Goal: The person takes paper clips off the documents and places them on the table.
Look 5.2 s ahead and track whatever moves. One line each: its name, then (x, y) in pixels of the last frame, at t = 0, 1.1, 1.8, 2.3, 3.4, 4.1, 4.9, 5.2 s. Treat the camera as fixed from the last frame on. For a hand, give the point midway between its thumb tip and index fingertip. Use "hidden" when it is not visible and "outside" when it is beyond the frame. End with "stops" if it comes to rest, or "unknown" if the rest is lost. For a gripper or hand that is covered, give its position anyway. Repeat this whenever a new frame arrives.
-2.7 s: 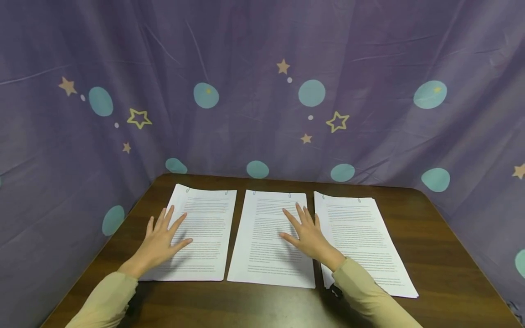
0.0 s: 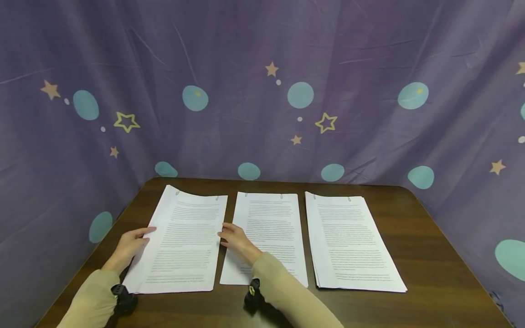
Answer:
stack of printed papers: (183, 240) (187, 226) (214, 221) (237, 223) (284, 230) (289, 232) (290, 236) (291, 237)
green paper clip: (217, 198) (223, 173) (243, 166) (263, 168) (308, 174) (316, 176) (320, 178) (322, 179)
green paper clip: (177, 193) (175, 169) (195, 166) (216, 168) (259, 173) (266, 173) stops
right hand: (213, 228) (223, 220) (248, 213) (269, 215) (317, 225) (326, 188) (315, 173) (317, 175)

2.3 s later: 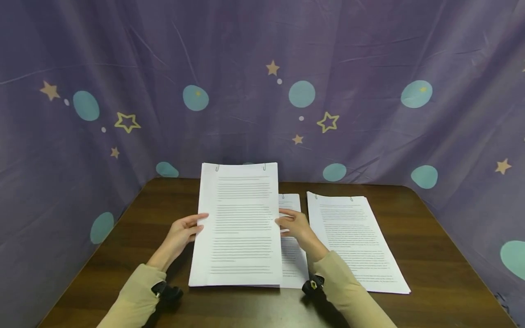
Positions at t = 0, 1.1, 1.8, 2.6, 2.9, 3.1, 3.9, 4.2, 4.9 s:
stack of printed papers: (238, 223) (286, 231) (291, 232) (292, 237) (293, 238) (293, 238) (294, 238) (293, 237) (289, 235)
green paper clip: (264, 168) (310, 174) (318, 176) (322, 178) (324, 180) (324, 180) (325, 178) (325, 176) (349, 177)
green paper clip: (217, 169) (261, 173) (268, 173) (269, 174) (271, 175) (271, 175) (271, 177) (270, 176) (266, 175)
left hand: (200, 221) (244, 228) (249, 229) stops
right hand: (271, 215) (319, 226) (328, 188) (317, 173) (319, 175) (319, 175) (319, 173) (319, 170) (345, 173)

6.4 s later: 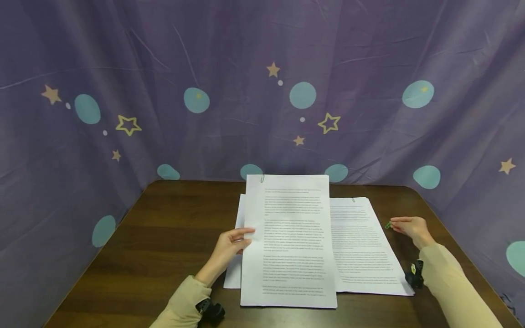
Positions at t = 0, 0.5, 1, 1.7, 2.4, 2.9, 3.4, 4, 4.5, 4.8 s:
stack of printed papers: (288, 238) (288, 237) (289, 237) (290, 237) (294, 237) (295, 239) (296, 239) (298, 242) stops
green paper clip: (262, 179) (263, 179) (262, 178) (264, 177) (267, 178) (269, 178) (269, 180) (272, 181) stops
right hand: (388, 223) (388, 231) (379, 215) (330, 187) (281, 184) (270, 181) (266, 177) (266, 179) stops

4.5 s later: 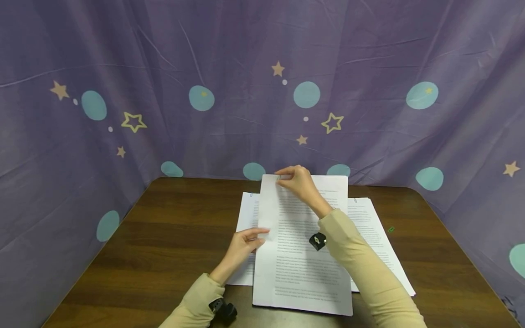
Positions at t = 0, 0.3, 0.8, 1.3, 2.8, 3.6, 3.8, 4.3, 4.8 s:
stack of printed papers: (304, 240) (301, 240) (304, 240) (305, 242) (296, 239) (289, 236) stops
green paper clip: (278, 179) (278, 178) (280, 179) (283, 179) (314, 178) (365, 199) (376, 204) (390, 216) (396, 224)
left hand: (260, 235) (258, 236) (259, 235) (259, 236) (254, 235) (247, 235) stops
right hand: (270, 178) (271, 178) (271, 179) (272, 178) (312, 173) (363, 194) (375, 200) (387, 211) (393, 219)

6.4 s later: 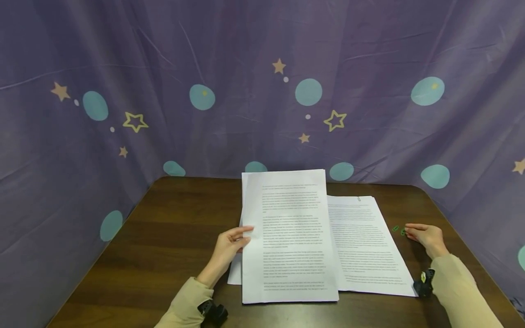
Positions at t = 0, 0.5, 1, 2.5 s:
right hand: (399, 228) (395, 224) (371, 215) (318, 222)

